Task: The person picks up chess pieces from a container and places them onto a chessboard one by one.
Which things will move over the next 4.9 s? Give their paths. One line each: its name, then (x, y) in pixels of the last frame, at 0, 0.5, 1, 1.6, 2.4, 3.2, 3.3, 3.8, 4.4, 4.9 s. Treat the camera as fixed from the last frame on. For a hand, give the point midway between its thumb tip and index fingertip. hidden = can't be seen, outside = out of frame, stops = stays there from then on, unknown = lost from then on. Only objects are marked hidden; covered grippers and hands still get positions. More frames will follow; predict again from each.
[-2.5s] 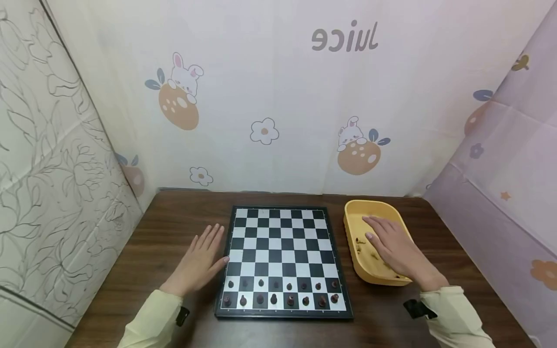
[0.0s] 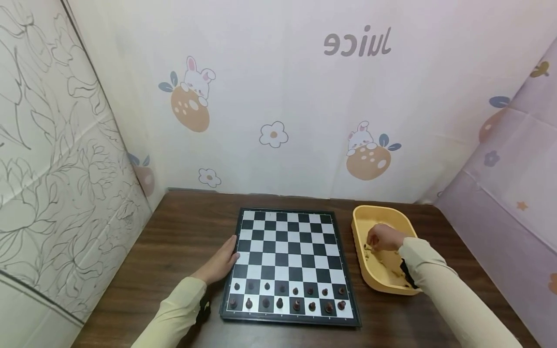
cream chess knight: (368, 248) (368, 247) (372, 245) (377, 239) (375, 230) (360, 222) (357, 221) (345, 217) (333, 215) (326, 212)
right hand: (380, 250) (383, 248) (387, 245) (393, 240) (389, 229) (375, 222) (373, 221) (355, 218) (342, 215) (334, 212)

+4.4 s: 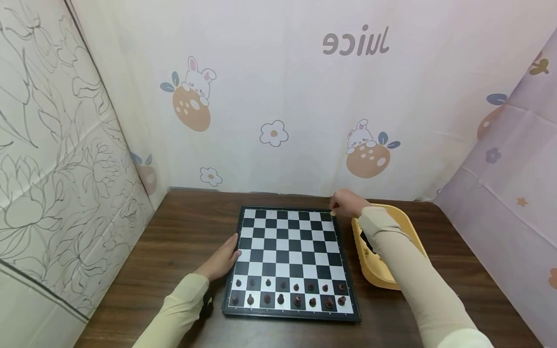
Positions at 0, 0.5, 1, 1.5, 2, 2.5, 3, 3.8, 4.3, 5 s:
cream chess knight: (333, 213) (326, 210) (320, 209) (316, 214) stops
right hand: (342, 213) (334, 210) (329, 209) (324, 214) (323, 217) (330, 211) (343, 204) (383, 210) (396, 223) (411, 231)

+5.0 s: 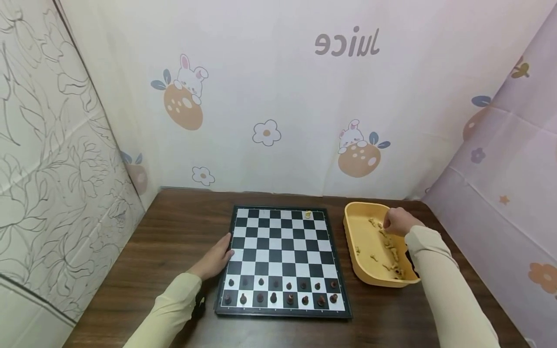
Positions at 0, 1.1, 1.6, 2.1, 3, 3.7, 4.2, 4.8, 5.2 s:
cream chess rook: hidden (384, 237) (386, 240) (384, 235) (375, 216) (362, 208) (345, 207) (331, 210) (325, 211)
right hand: (401, 229) (400, 235) (403, 236) (400, 237) (385, 215) (373, 207) (356, 205) (340, 209) (336, 209)

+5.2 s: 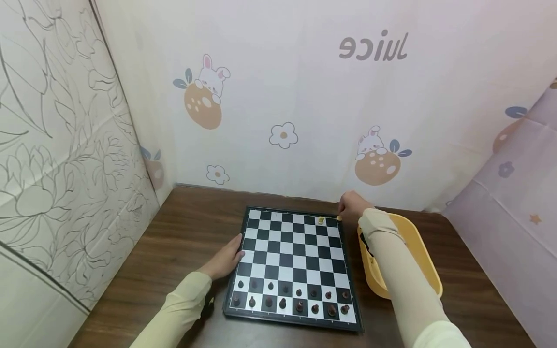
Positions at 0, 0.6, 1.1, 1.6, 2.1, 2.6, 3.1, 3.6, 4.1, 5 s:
right hand: (351, 217) (342, 219) (340, 220) (353, 213) (369, 207) (389, 211) (401, 223) (402, 241) (406, 260) (408, 267)

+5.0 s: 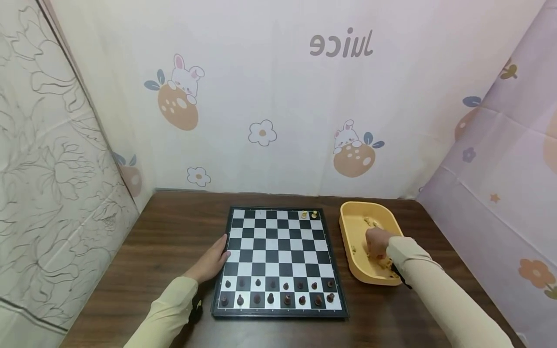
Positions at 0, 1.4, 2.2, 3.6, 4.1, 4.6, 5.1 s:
cream chess pawn: (369, 254) (363, 235) (345, 219) (320, 221) stops
right hand: (386, 252) (375, 235) (357, 220) (329, 220) (324, 222) (324, 223) (328, 219)

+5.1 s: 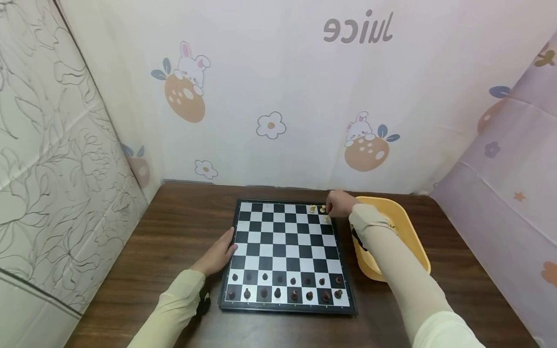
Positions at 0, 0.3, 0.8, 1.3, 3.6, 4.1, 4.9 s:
cream chess pawn: (365, 248) (365, 248) (365, 248) (365, 248) hidden hidden (368, 227)
right hand: (338, 216) (347, 207) (369, 204) (385, 214) (375, 239) unknown

